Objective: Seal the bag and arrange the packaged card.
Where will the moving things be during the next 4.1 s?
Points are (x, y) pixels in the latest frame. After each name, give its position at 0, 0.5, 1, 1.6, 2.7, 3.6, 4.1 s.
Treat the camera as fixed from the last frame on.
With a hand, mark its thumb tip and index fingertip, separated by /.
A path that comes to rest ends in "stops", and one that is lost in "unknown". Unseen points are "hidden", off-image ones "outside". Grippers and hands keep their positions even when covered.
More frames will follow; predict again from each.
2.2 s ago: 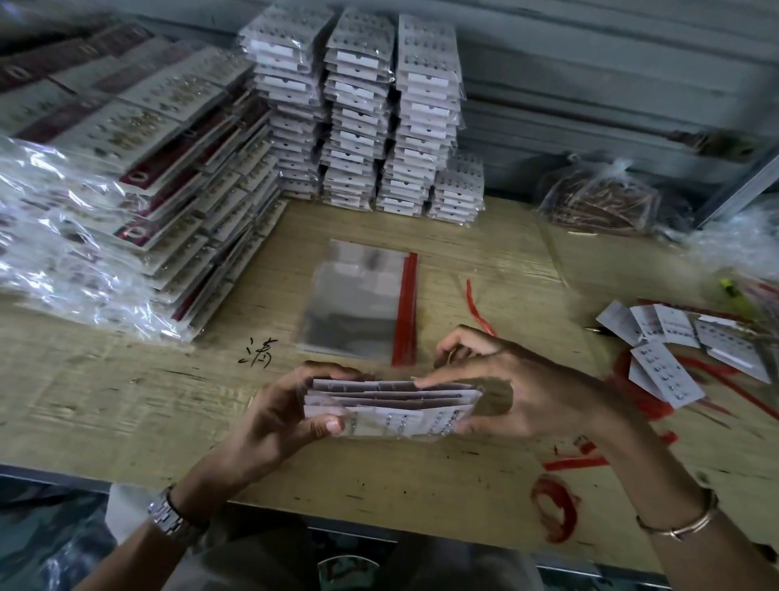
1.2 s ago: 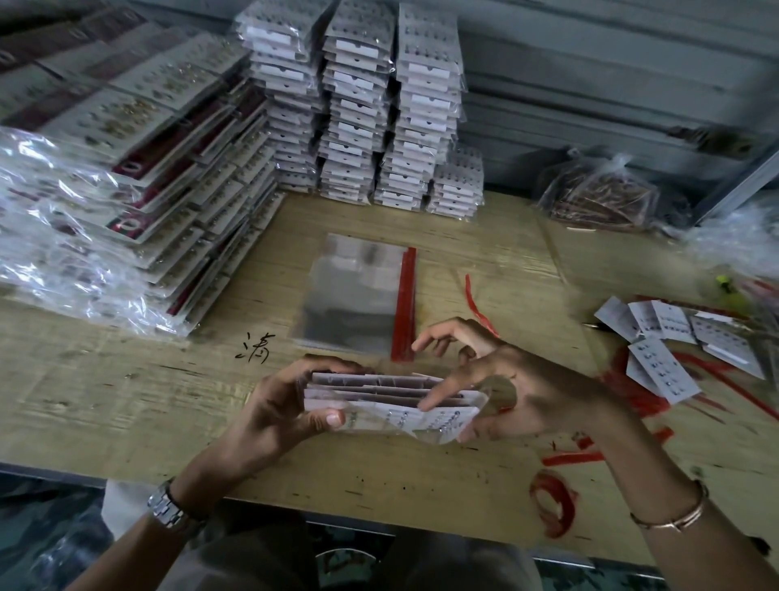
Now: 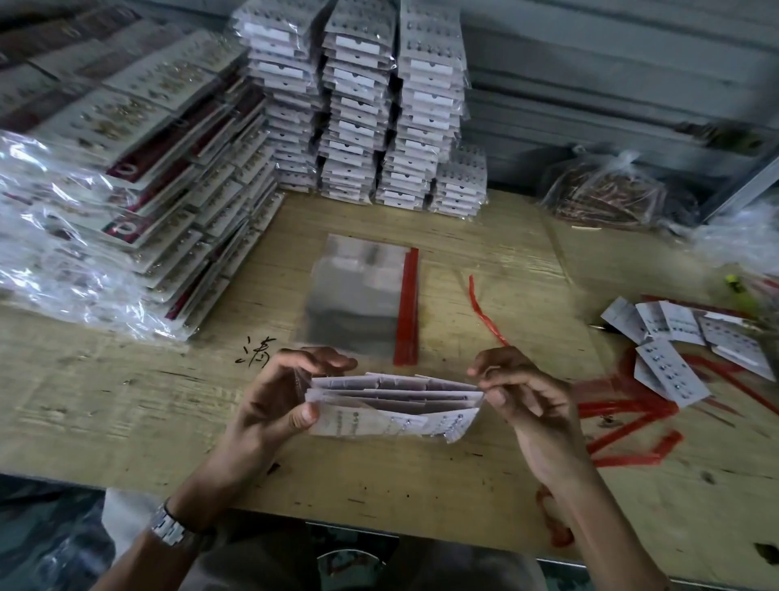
clear plastic bag of white earring cards: (393, 407) (391, 406) (389, 411) (409, 391) (409, 416) (407, 422) (408, 434)
left hand: (317, 405)/(328, 371) (311, 369)/(312, 372) (301, 377)/(308, 374) (340, 352)/(337, 357) (324, 381)/(319, 394) (310, 382)/(315, 399) (304, 407)/(312, 427)
right hand: (484, 382)/(477, 375) (495, 386)/(497, 379) (489, 376)/(489, 377) (519, 360)/(515, 355) (509, 399)/(517, 402) (518, 402)/(519, 405) (510, 416)/(504, 426)

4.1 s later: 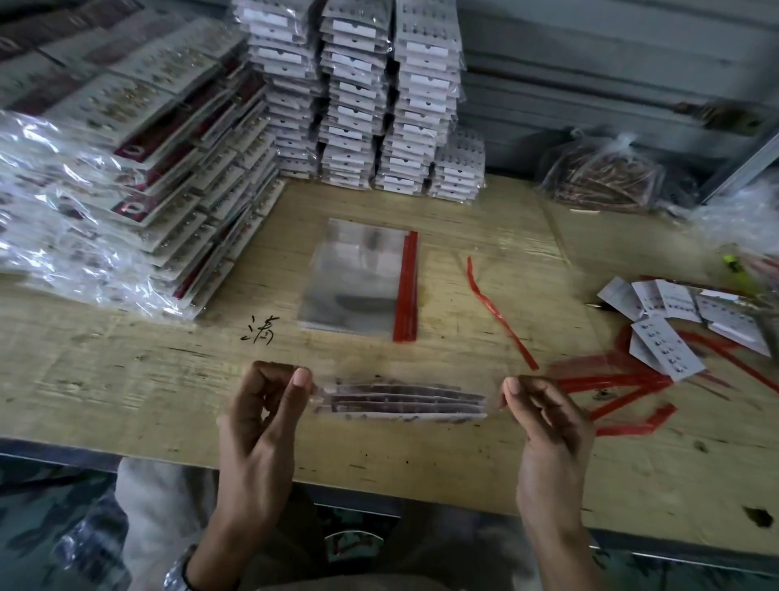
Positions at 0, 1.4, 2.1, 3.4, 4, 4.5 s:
clear plastic bag of white earring cards: (405, 400) (408, 378) (405, 381) (411, 394) stops
left hand: (306, 373)/(314, 393) (311, 378)/(320, 396) (318, 381)/(321, 394) (328, 400)/(326, 414) (319, 403)/(322, 416) (328, 412)/(317, 413)
right hand: (504, 383)/(498, 391) (501, 389)/(490, 397) (500, 400)/(489, 406) (496, 420)/(489, 425) (496, 428)/(491, 435) (477, 426)/(482, 433)

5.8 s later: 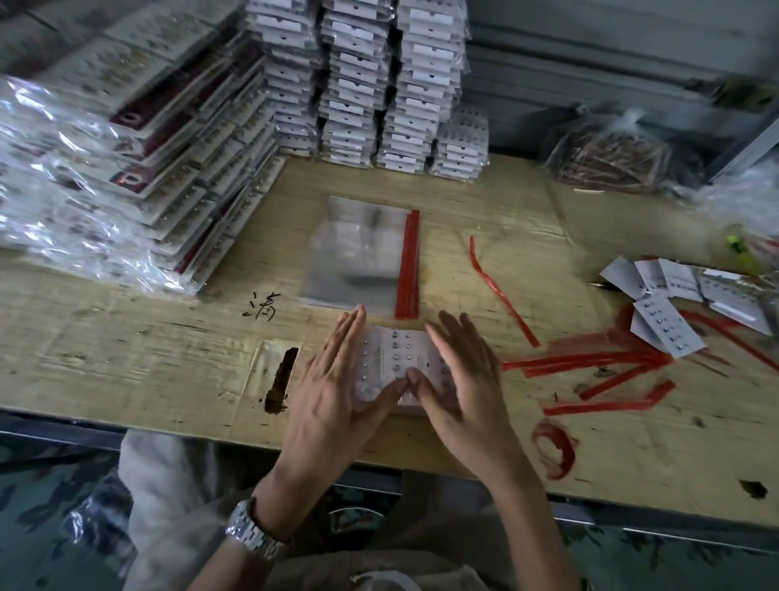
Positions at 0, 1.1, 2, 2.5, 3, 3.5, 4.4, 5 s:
left hand: (409, 382)/(359, 313) (403, 380)/(370, 323) (368, 382)/(373, 328) (316, 366)/(304, 365) (334, 419)/(335, 395) (335, 408)/(326, 392) (380, 372)/(360, 312) (383, 378)/(357, 314)
right hand: (407, 366)/(427, 311) (417, 383)/(418, 328) (463, 389)/(433, 348) (497, 364)/(493, 355) (468, 420)/(485, 393) (455, 421)/(491, 427) (414, 368)/(403, 348) (414, 367)/(401, 343)

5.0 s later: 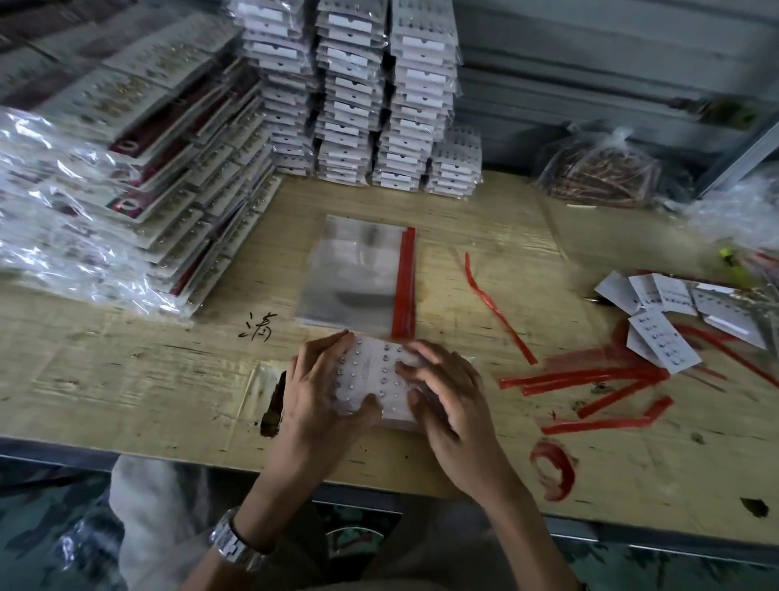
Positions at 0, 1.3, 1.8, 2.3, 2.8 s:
clear plastic bag of white earring cards: (391, 383) (391, 380) (388, 383) (396, 383) (415, 381)
left hand: (380, 400)/(353, 334) (373, 387)/(354, 351) (380, 399)/(350, 338) (350, 391)/(346, 333) (360, 396)/(332, 346)
right hand: (411, 387)/(398, 363) (411, 382)/(398, 362) (406, 391)/(397, 361) (452, 390)/(450, 344) (487, 371)/(482, 377)

